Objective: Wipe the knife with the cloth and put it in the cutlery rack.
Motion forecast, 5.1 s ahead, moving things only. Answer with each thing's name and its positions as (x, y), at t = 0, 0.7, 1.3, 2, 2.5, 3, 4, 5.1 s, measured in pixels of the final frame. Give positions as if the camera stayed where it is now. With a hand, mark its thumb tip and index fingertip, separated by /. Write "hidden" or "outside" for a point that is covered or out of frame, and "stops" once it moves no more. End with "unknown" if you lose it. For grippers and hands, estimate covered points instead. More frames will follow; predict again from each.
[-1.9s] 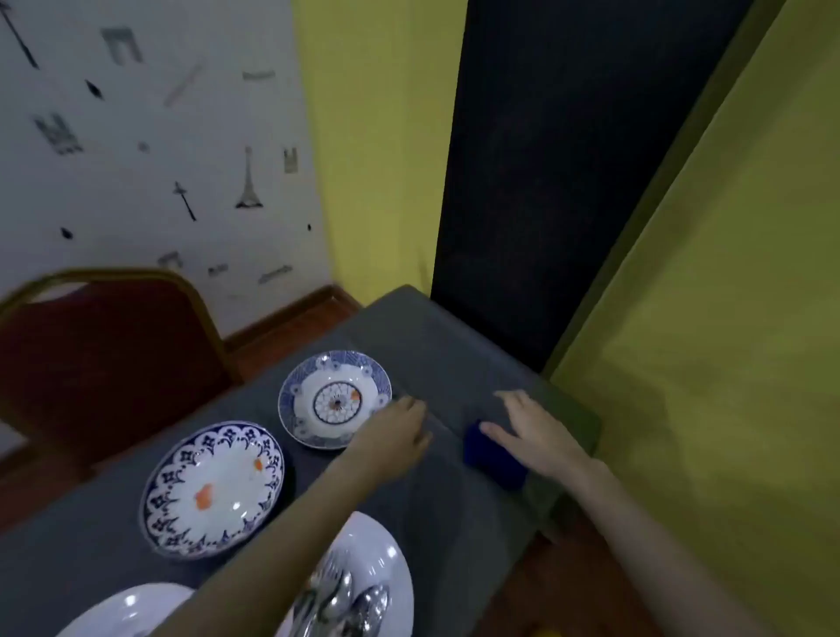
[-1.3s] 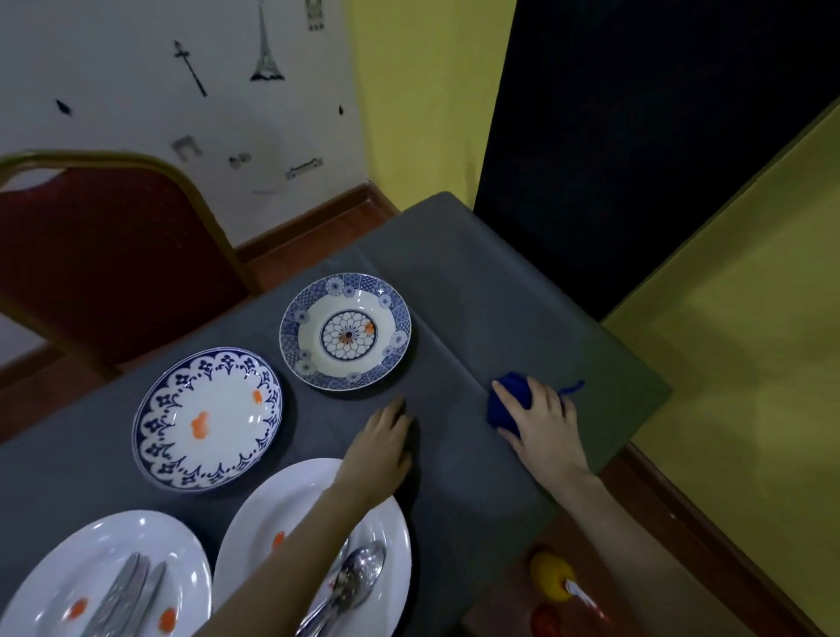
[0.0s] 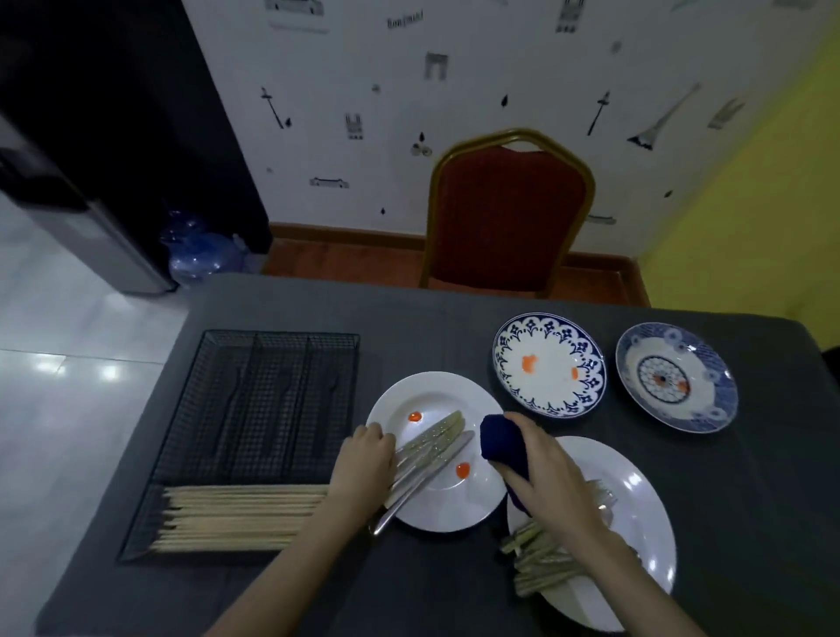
dark blue cloth: (503, 444) (416, 411) (434, 384) (448, 372) (421, 387) (406, 371) (438, 346) (392, 348)
silver table knife: (417, 444) (426, 414) (421, 418) (423, 418) (406, 405) (394, 394) (402, 385) (375, 378)
left hand: (382, 475)/(377, 473) (401, 437)/(412, 442) (400, 434)/(411, 441) (390, 444)/(395, 453) (396, 419)/(409, 434) (380, 403)/(391, 419) (384, 403)/(396, 414) (365, 382)/(374, 391)
right hand: (489, 460)/(505, 413) (438, 438)/(421, 397) (460, 413)/(438, 374) (470, 390)/(451, 361) (441, 414)/(426, 371) (431, 395)/(413, 359) (460, 376)/(449, 338) (415, 372)/(403, 340)

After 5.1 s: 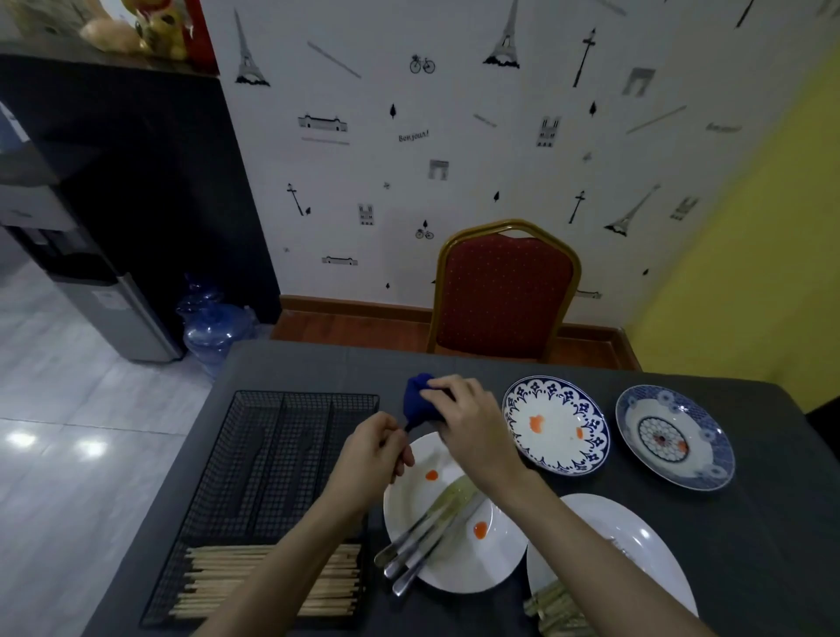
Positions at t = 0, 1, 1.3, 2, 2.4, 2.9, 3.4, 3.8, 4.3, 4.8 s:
dark blue cloth: (421, 401) (362, 458) (389, 460) (540, 482) (523, 452) (455, 419) (432, 426) (440, 405) (412, 428) (430, 418)
silver table knife: (406, 428) (250, 462) (251, 449) (246, 468) stops
silver table knife: (420, 523) (420, 523) (420, 523) (420, 523) (442, 469) (441, 447) (429, 444) (418, 447) (405, 445) (419, 442)
left hand: (398, 431)/(406, 440) (226, 494)/(238, 494) (246, 485)/(256, 473) (414, 505)/(412, 508) (435, 478)/(435, 492) (430, 452)/(446, 471) (419, 449)/(436, 463) (405, 449)/(424, 467) (397, 447)/(416, 461) (406, 444)/(420, 462)
right hand: (439, 424)/(430, 395) (373, 463)/(359, 434) (401, 471)/(388, 439) (550, 501)/(549, 463) (534, 465)/(533, 429) (467, 446)/(457, 402) (449, 458)/(435, 420) (459, 429)/(444, 394) (429, 454)/(409, 422) (448, 444)/(431, 406)

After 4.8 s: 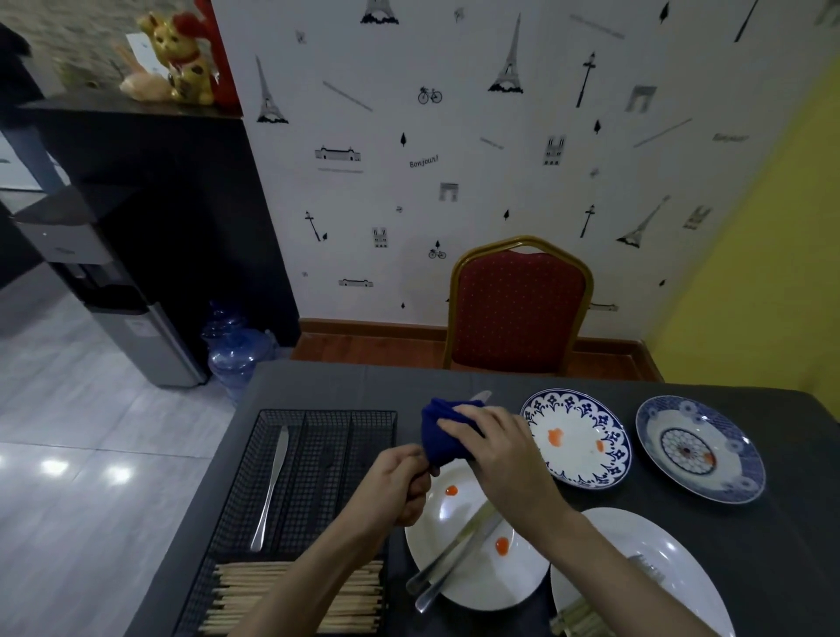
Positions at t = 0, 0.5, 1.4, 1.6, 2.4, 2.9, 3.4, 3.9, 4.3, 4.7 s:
dark blue cloth: (446, 429) (515, 377) (459, 409) (454, 408) (442, 416) (470, 398) (390, 474) (393, 475) (429, 461) (513, 472)
silver table knife: (436, 450) (429, 446) (434, 447) (427, 438) (425, 438) (416, 452) (251, 489) (262, 474) (267, 493) (267, 493)
left hand: (424, 455)/(438, 472) (414, 456)/(429, 473) (427, 452)/(433, 466) (422, 440)/(425, 457) (416, 437)/(422, 451) (403, 459)/(410, 474) (250, 525)/(261, 536) (261, 499)/(270, 507) (345, 465)/(351, 465) (425, 528)/(416, 529)
right hand: (465, 455)/(447, 418) (523, 383)/(520, 357) (475, 431)/(460, 398) (470, 433)/(456, 396) (464, 441)/(443, 410) (491, 424)/(475, 392) (404, 472)/(385, 445) (408, 477)/(386, 449) (446, 467)/(427, 435) (529, 484)/(513, 445)

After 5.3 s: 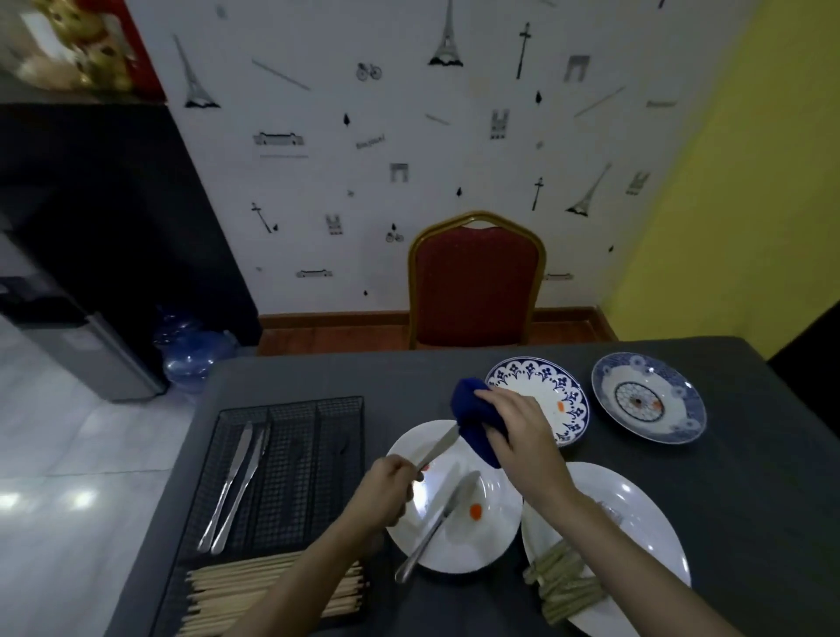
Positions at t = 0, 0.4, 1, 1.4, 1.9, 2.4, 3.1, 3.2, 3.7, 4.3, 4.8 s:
dark blue cloth: (476, 416) (418, 392) (433, 378) (434, 385) (422, 391) (430, 364) (382, 377) (395, 367) (380, 380) (358, 410) (365, 439)
silver table knife: (425, 461) (396, 436) (406, 427) (403, 425) (394, 423) (384, 411) (353, 414) (355, 414) (351, 412) (208, 482) (230, 475)
left hand: (410, 469)/(422, 483) (381, 442)/(399, 454) (390, 434)/(408, 446) (389, 430)/(408, 443) (383, 427)/(403, 435) (369, 424)/(380, 440) (353, 419)/(357, 436) (352, 424)/(356, 438) (349, 414)/(358, 426) (213, 510)/(230, 518) (223, 502)/(227, 500)
right hand: (489, 424)/(478, 388) (441, 415)/(422, 383) (455, 391)/(438, 367) (457, 411)/(437, 378) (445, 416)/(424, 381) (451, 381)/(435, 343) (410, 395)/(384, 367) (420, 384)/(398, 355) (409, 397)/(381, 369) (375, 409)/(354, 385) (380, 438)/(359, 415)

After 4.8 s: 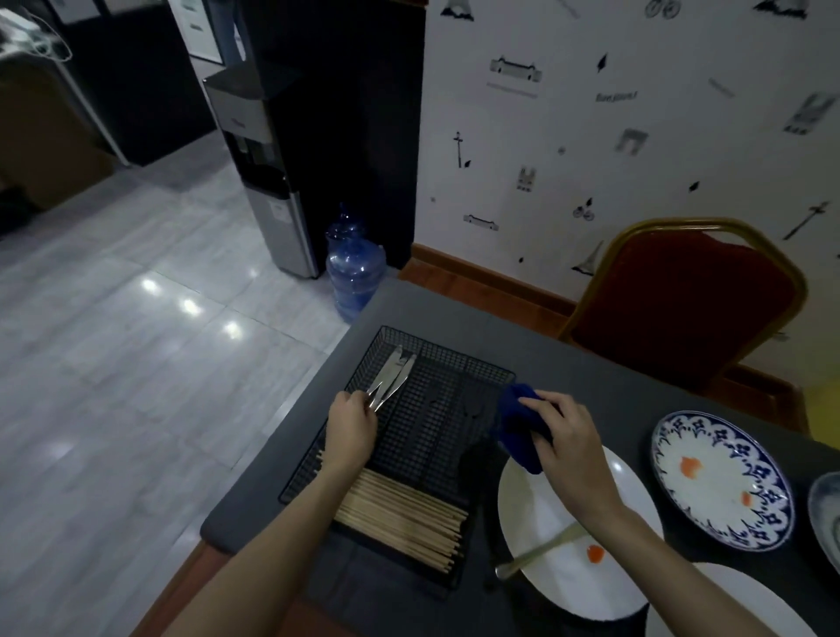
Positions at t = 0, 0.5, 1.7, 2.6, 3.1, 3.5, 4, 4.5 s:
dark blue cloth: (520, 426) (660, 489) (620, 417) (618, 416) (679, 392) (619, 396) (593, 399) (566, 416)
silver table knife: (549, 546) (551, 542) (592, 446) (590, 443) (586, 432) (582, 424) (567, 425) (376, 397)
left hand: (364, 409)/(366, 409) (547, 529)/(531, 517) (579, 445)/(588, 461) (576, 440)/(588, 454) (535, 413)/(547, 430) (564, 422)/(559, 440) (556, 422)/(550, 441) (358, 419)/(363, 436)
right hand: (536, 433)/(523, 400) (674, 506)/(672, 462) (631, 454)/(630, 417) (634, 461)/(629, 414) (697, 419)/(695, 378) (640, 435)/(635, 396) (615, 435)/(597, 396) (586, 425)/(574, 391)

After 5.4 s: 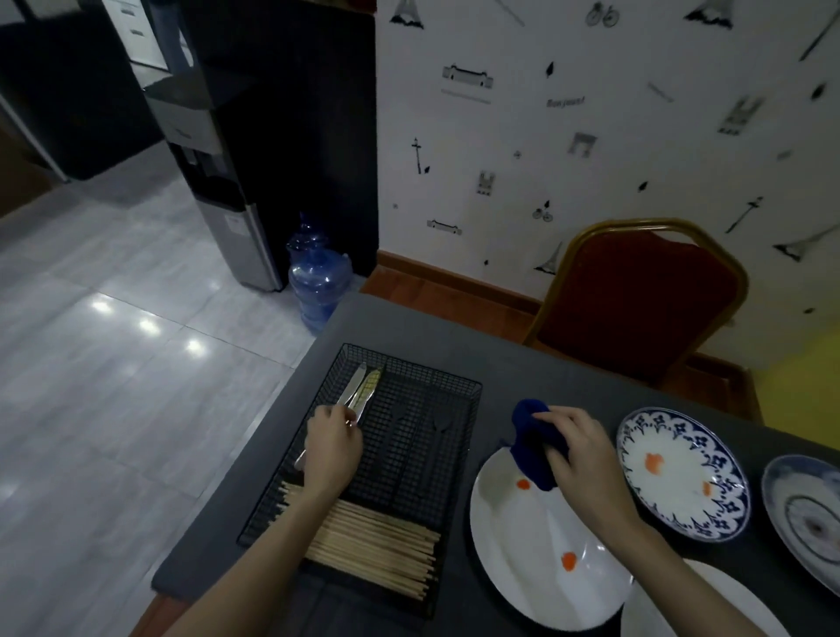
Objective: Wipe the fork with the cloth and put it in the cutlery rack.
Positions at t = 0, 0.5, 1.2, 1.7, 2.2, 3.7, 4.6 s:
dark blue cloth: (533, 441) (636, 503) outside outside outside (597, 431) (611, 439)
silver fork: hidden hidden outside (680, 629) (659, 611) (570, 472) (575, 473)
left hand: (350, 426)/(351, 420) (503, 483)/(512, 491) outside (670, 614)/(658, 626) (638, 589)/(624, 600) (554, 466)/(575, 498) (564, 473)/(563, 506)
right hand: (551, 448)/(535, 415) (651, 512)/(648, 472) outside outside outside (612, 477)/(600, 429) (617, 470)/(620, 417)

